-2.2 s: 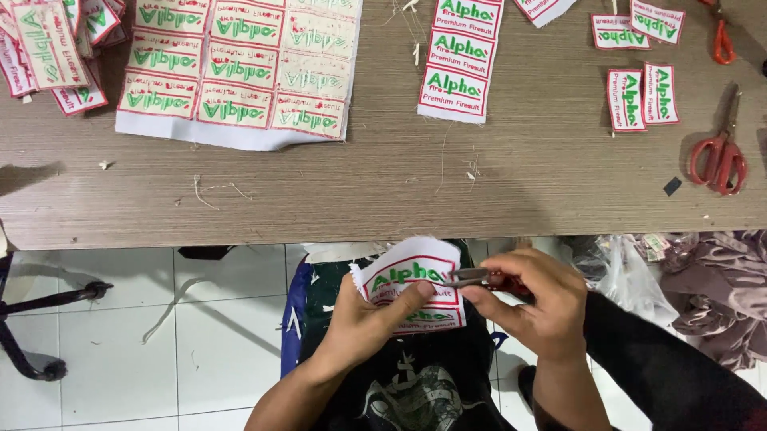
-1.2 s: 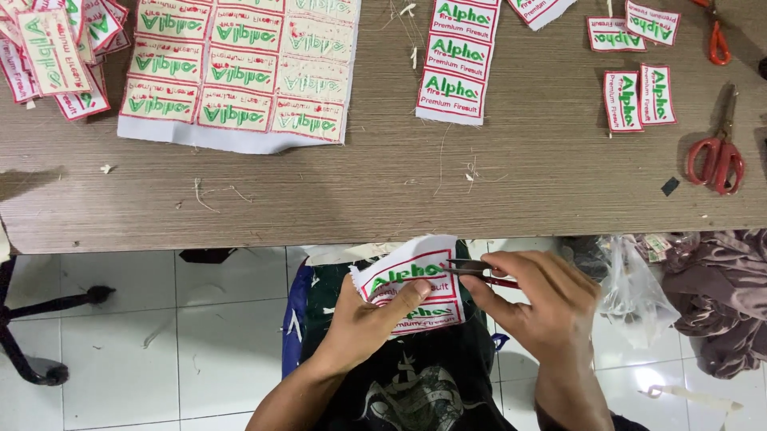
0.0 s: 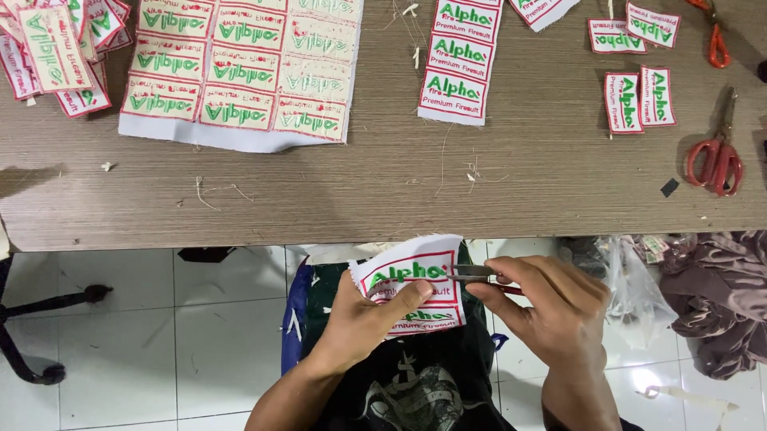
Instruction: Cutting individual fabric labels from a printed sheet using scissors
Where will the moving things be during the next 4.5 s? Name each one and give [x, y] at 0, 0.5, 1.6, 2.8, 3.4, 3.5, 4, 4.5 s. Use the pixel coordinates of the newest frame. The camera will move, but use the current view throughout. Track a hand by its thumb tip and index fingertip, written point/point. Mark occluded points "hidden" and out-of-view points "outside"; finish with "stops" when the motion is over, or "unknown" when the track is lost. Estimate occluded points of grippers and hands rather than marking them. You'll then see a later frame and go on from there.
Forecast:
white fabric strip of Alpha labels: [413, 291] [412, 289] [397, 270] [411, 245] [414, 243] [411, 243] [415, 242] [420, 239]
red-handled thread snips: [489, 277] [508, 295] [483, 276] [474, 253] [438, 262] [439, 262] [442, 270] [457, 255]
left hand: [431, 284]/[437, 265] [426, 276]/[433, 265] [386, 249]/[395, 233] [388, 254]/[399, 246] [394, 259]/[404, 250] [394, 260]/[404, 249] stops
right hand: [470, 282]/[491, 265] [490, 307]/[497, 274] [467, 278]/[483, 265] [459, 262]/[477, 243] [423, 266]/[447, 254] [423, 267]/[445, 255] [425, 274]/[447, 265] [440, 263]/[467, 250]

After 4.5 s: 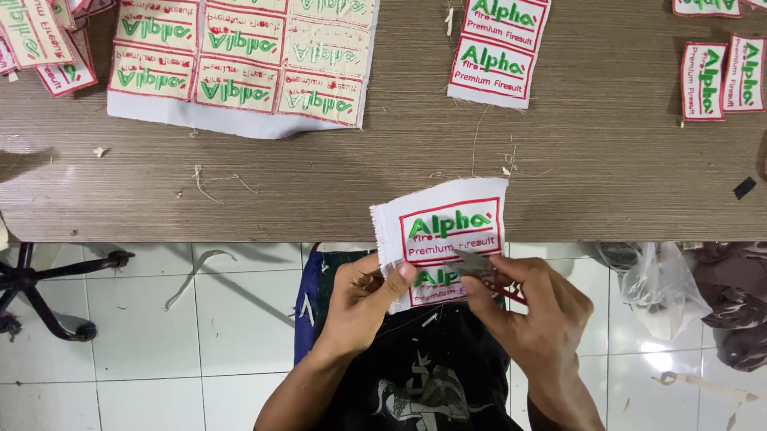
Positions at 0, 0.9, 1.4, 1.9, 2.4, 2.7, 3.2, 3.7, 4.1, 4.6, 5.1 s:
white fabric strip of Alpha labels: [443, 251] [456, 251] [453, 243] [446, 238] [444, 234] [444, 244] [441, 241] [456, 243] [444, 227] [438, 226] [438, 223]
red-handled thread snips: [485, 272] [525, 278] [533, 275] [467, 281] [474, 281] [459, 288] [509, 268] [530, 247] [517, 253] [521, 252] [499, 266]
left hand: [410, 270]/[428, 254] [417, 279]/[435, 261] [426, 284]/[435, 278] [427, 281]/[434, 279] [421, 277]/[427, 263] [421, 282]/[420, 249] [416, 280]/[419, 256] [443, 304]/[443, 291] [437, 281]/[435, 277] [433, 278]/[434, 270] [426, 270]/[423, 239]
right hand: [465, 279]/[497, 266] [492, 262]/[493, 257] [514, 273]/[533, 261] [450, 287]/[476, 273] [460, 288]/[481, 274] [444, 296]/[470, 284] [480, 284]/[507, 255] [495, 226]/[487, 254] [488, 238]/[490, 244] [490, 244]/[492, 248] [489, 266]/[504, 261]

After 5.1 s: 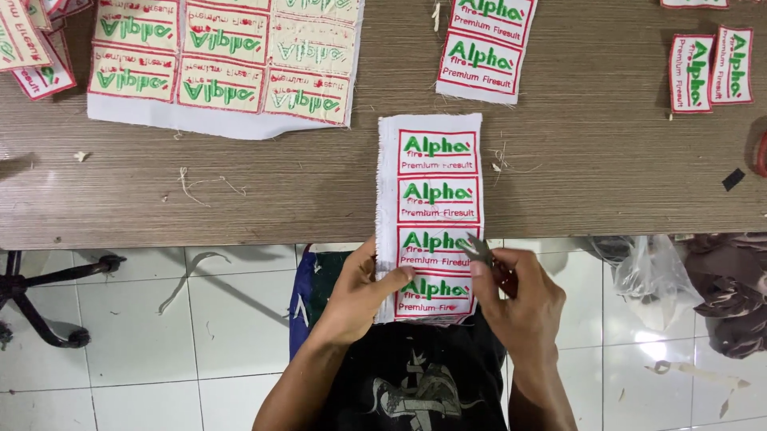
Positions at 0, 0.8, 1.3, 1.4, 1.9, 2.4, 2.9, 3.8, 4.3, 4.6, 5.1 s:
red-handled thread snips: [491, 263] [481, 272] [464, 268] [467, 269] [463, 277] [461, 278] [463, 273] [469, 276] [468, 276] [467, 280] [460, 279]
left hand: [417, 269]/[415, 238] [421, 276]/[424, 256] [418, 266]/[429, 256] [418, 267]/[429, 257] [419, 261]/[425, 256] [424, 261]/[431, 255] [428, 263]/[434, 258] [417, 258]/[423, 242] [419, 271]/[423, 252] [418, 273]/[425, 262] [420, 271]/[423, 253]
right hand: [481, 263]/[496, 258] [466, 272]/[481, 270] [446, 274]/[467, 263] [449, 272]/[469, 265] [443, 279]/[476, 275] [442, 276]/[473, 272] [444, 274]/[471, 270] [453, 280]/[472, 269] [454, 280]/[478, 269] [446, 284]/[477, 274] [446, 287]/[470, 272]

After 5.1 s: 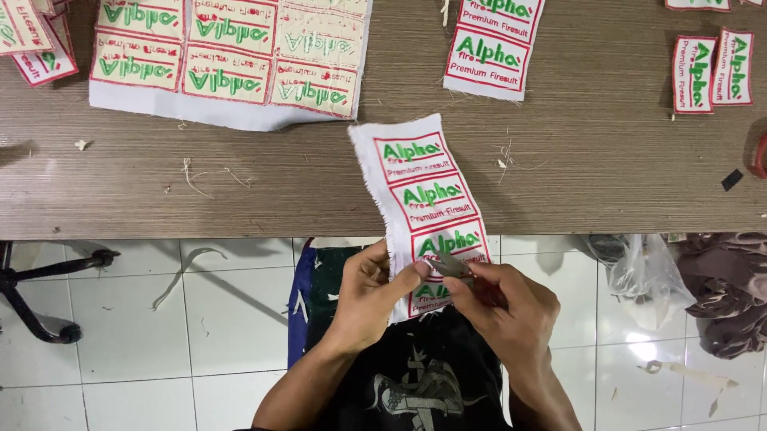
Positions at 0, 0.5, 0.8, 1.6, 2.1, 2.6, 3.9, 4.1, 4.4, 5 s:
red-handled thread snips: [465, 274] [465, 275] [467, 281] [462, 275] [468, 276] [468, 311] [461, 281] stops
left hand: [426, 266]/[429, 247] [426, 268]/[426, 240] [419, 274]/[425, 254] [415, 276]/[417, 241] [412, 271]/[408, 235] [415, 267]/[411, 233] [415, 271]/[395, 227] [418, 275]/[400, 227] [415, 278]/[401, 232] [419, 282]/[399, 231]
right hand: [451, 282]/[475, 268] [457, 279]/[475, 272] [449, 286]/[476, 274] [440, 283]/[468, 266] [448, 287]/[474, 267] [449, 308]/[473, 283] [446, 286]/[472, 273] [447, 286]/[471, 276] [446, 290]/[472, 275] [439, 292]/[467, 275]

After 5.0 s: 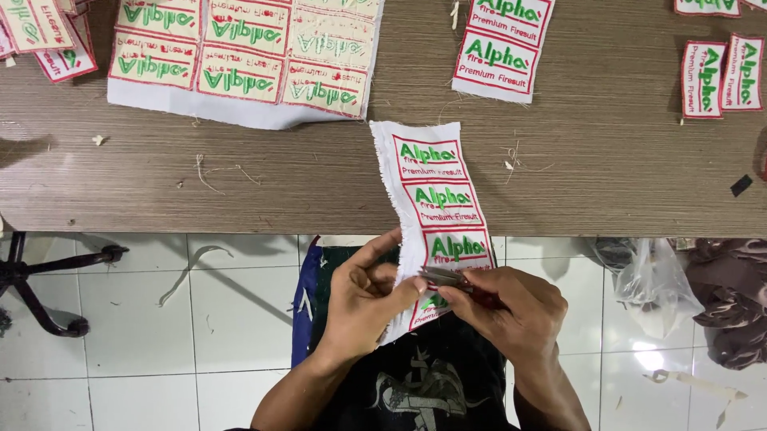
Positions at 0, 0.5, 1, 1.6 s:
white fabric strip of Alpha labels: [437, 227] [437, 227] [425, 209] [417, 213]
red-handled thread snips: [461, 284] [465, 284] [505, 272] [505, 282]
left hand: [424, 281]/[405, 231] [422, 283]/[401, 229] [433, 277]/[410, 239] [448, 263]/[437, 242]
right hand: [444, 292]/[472, 275] [449, 295]/[476, 276] [459, 264]/[469, 270] [522, 246]/[489, 258]

